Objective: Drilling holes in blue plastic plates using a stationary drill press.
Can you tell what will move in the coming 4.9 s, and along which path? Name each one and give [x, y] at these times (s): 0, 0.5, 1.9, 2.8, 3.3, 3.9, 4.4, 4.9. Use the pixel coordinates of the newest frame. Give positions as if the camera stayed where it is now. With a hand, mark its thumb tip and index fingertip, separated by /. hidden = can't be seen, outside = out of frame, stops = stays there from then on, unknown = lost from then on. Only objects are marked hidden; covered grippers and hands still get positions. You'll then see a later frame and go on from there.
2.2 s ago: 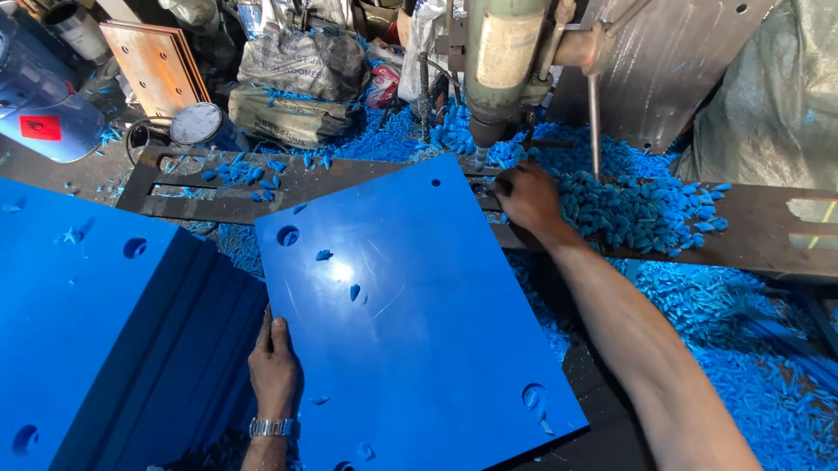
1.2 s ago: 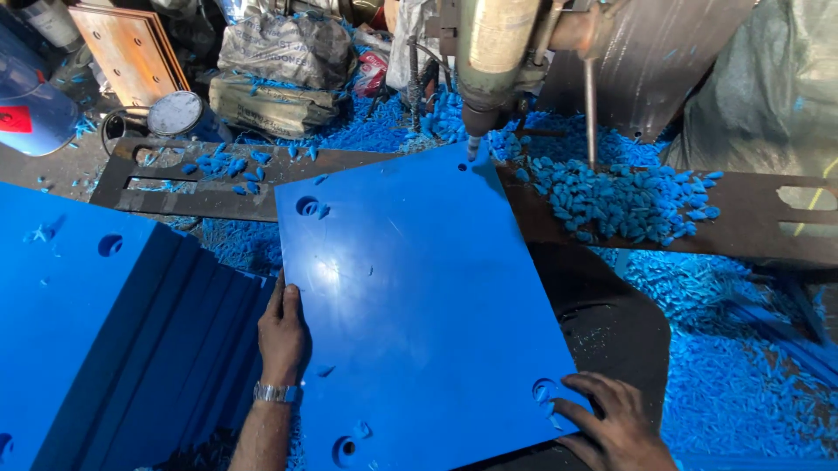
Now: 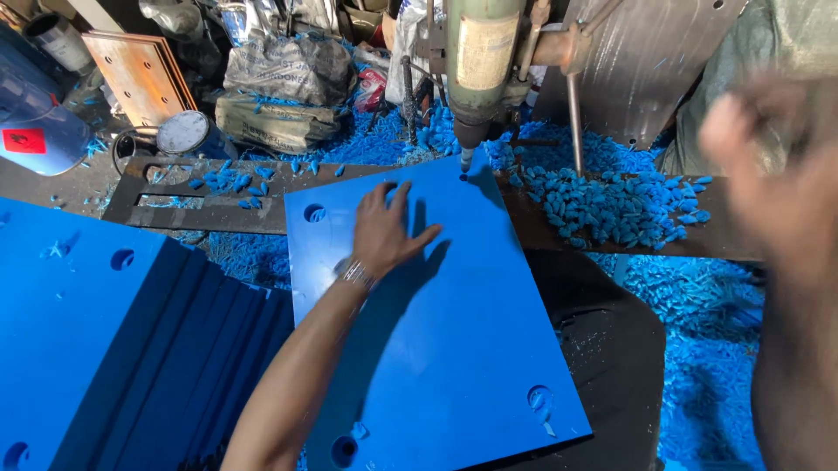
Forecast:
blue plastic plate with corner holes: [436, 321] [431, 324] [416, 304] [419, 303] [414, 297] stops
drill press metal feed handle: [574, 50] [591, 66] [602, 32] [607, 30] [610, 25] [606, 41] stops
left hand: [441, 227]/[408, 179] [457, 212]/[422, 166] [455, 224]/[415, 170] [458, 223]/[418, 171] [456, 220]/[417, 170] [456, 217]/[420, 171] stops
right hand: [723, 116]/[747, 86] [747, 78]/[687, 85] outside outside outside outside outside outside/[662, 4]

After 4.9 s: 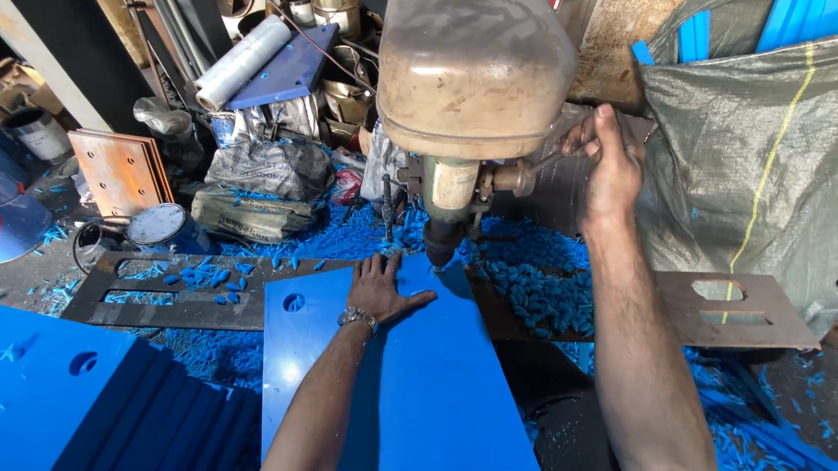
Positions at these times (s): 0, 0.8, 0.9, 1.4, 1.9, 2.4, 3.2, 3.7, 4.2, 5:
drill press metal feed handle: [546, 162] [545, 165] [545, 167] [549, 173] [550, 172] [550, 176] [551, 177] [543, 178] [542, 183] [544, 186]
right hand: [606, 105]/[587, 137] [609, 120]/[581, 152] [611, 126]/[588, 156] [611, 141]/[583, 172] [611, 145]/[581, 173] [600, 162]/[576, 194] [602, 170]/[573, 200] [597, 173]/[566, 199] [598, 180]/[566, 202] [590, 204]/[568, 222]

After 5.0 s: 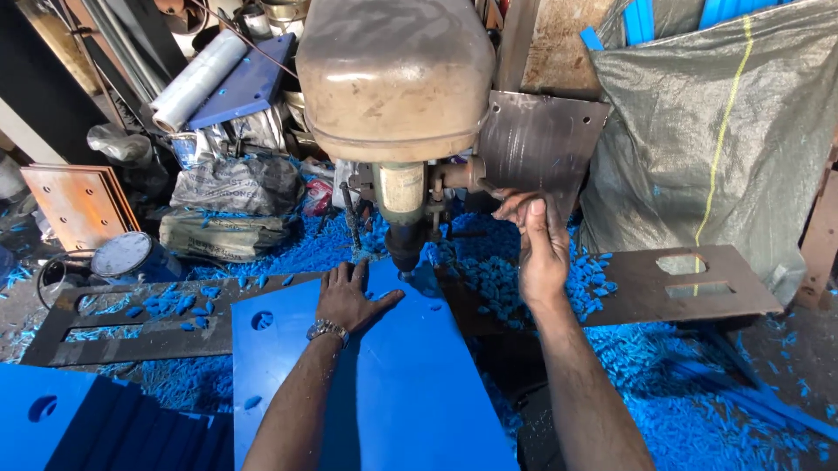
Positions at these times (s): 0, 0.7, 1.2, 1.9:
drill press metal feed handle: [492, 186] [489, 192] [484, 189] [485, 170]
right hand: [538, 199]/[520, 219] [534, 205]/[517, 224] [532, 206]/[513, 224] [501, 86]/[502, 98]

